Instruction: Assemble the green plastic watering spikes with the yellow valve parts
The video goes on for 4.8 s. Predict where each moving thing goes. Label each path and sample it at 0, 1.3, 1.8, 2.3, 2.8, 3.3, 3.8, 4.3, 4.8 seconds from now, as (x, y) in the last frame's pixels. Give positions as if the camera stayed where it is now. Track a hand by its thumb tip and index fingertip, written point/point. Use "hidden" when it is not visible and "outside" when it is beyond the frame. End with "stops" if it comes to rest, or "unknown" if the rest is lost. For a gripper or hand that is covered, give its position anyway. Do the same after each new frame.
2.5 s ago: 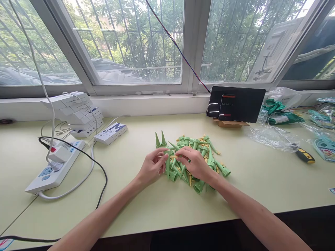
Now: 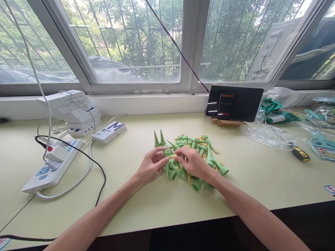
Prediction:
left hand: (169, 159)/(170, 151) (170, 160)/(171, 152) (170, 160)/(171, 151) (172, 163)/(171, 152) (172, 162)/(170, 152) (172, 163)/(170, 152) stops
right hand: (175, 158)/(175, 157) (176, 160)/(177, 159) (176, 159)/(177, 160) (176, 159)/(178, 162) (175, 160)/(176, 160) (176, 158)/(178, 164) (176, 159)/(178, 162) (177, 158)/(179, 165) (177, 158)/(182, 166)

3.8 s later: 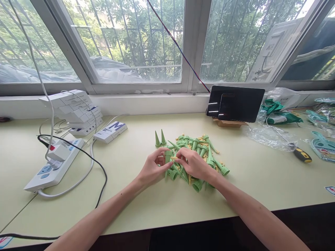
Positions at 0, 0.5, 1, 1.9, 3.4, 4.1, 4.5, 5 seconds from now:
green plastic watering spike: (168, 160) (168, 161) (168, 161) (157, 162) (150, 145) stops
left hand: (173, 163)/(170, 152) (173, 164)/(170, 154) (173, 165)/(171, 155) (165, 158)/(171, 148) (155, 149)/(151, 150) (152, 141)/(148, 149) (167, 156)/(164, 164) (170, 164)/(165, 167)
right hand: (177, 159)/(179, 162) (178, 158)/(180, 165) (178, 157)/(182, 165) (178, 150)/(184, 164) stops

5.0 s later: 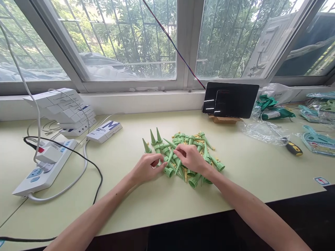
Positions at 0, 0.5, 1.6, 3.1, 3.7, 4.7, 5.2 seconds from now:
green plastic watering spike: (167, 170) (166, 170) (161, 166) (154, 171) (156, 167) (164, 162) (168, 163)
yellow valve part: hidden hidden hidden hidden (173, 161) (174, 152) (171, 154)
left hand: (166, 163)/(161, 166) (170, 177)/(164, 172) (165, 170)/(159, 168) (164, 158)/(159, 166) (163, 154)/(159, 163) (165, 155)/(169, 148) (166, 158)/(171, 148)
right hand: (174, 151)/(179, 157) (174, 153)/(178, 159) (175, 163)/(179, 167) (174, 165)/(176, 167) (173, 157)/(175, 160) (175, 149)/(176, 152) (171, 160)/(172, 156)

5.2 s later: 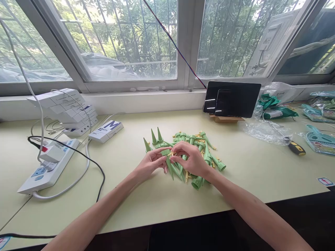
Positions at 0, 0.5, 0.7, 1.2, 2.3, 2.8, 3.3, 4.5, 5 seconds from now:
right hand: (172, 159)/(173, 156) (170, 161)/(172, 158) (170, 161)/(172, 157) (171, 158)/(169, 154) (172, 155)/(171, 155) (173, 155)/(173, 160) (173, 156)/(174, 161) (174, 155)/(178, 163) (174, 155)/(179, 163)

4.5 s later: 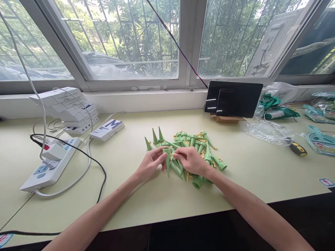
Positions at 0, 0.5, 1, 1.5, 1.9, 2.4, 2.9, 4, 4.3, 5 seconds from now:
left hand: (168, 154)/(172, 149) (168, 155)/(172, 149) (168, 155)/(172, 149) (168, 155)/(172, 148) (168, 155)/(172, 149) (168, 155)/(172, 149) (169, 156)/(173, 149) (170, 156)/(175, 158) (170, 157)/(172, 149) (170, 157)/(171, 152)

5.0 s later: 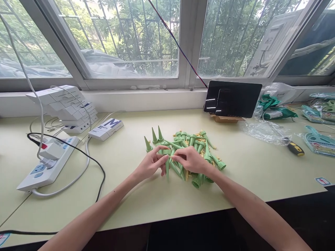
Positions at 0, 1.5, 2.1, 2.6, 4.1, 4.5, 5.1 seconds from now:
green plastic watering spike: (167, 163) (163, 179) stops
yellow valve part: (172, 157) (167, 175) stops
left hand: (169, 157)/(171, 152) (164, 157)/(155, 164) (161, 154)/(154, 163) (162, 155)/(154, 163) (168, 173)/(160, 173) (167, 171)/(157, 173) (166, 170)/(155, 173)
right hand: (172, 158)/(177, 164) (178, 150)/(183, 156) (188, 164)/(194, 170) (188, 167)/(193, 174) (177, 151)/(176, 151) (176, 152)/(173, 152) (176, 152)/(173, 152)

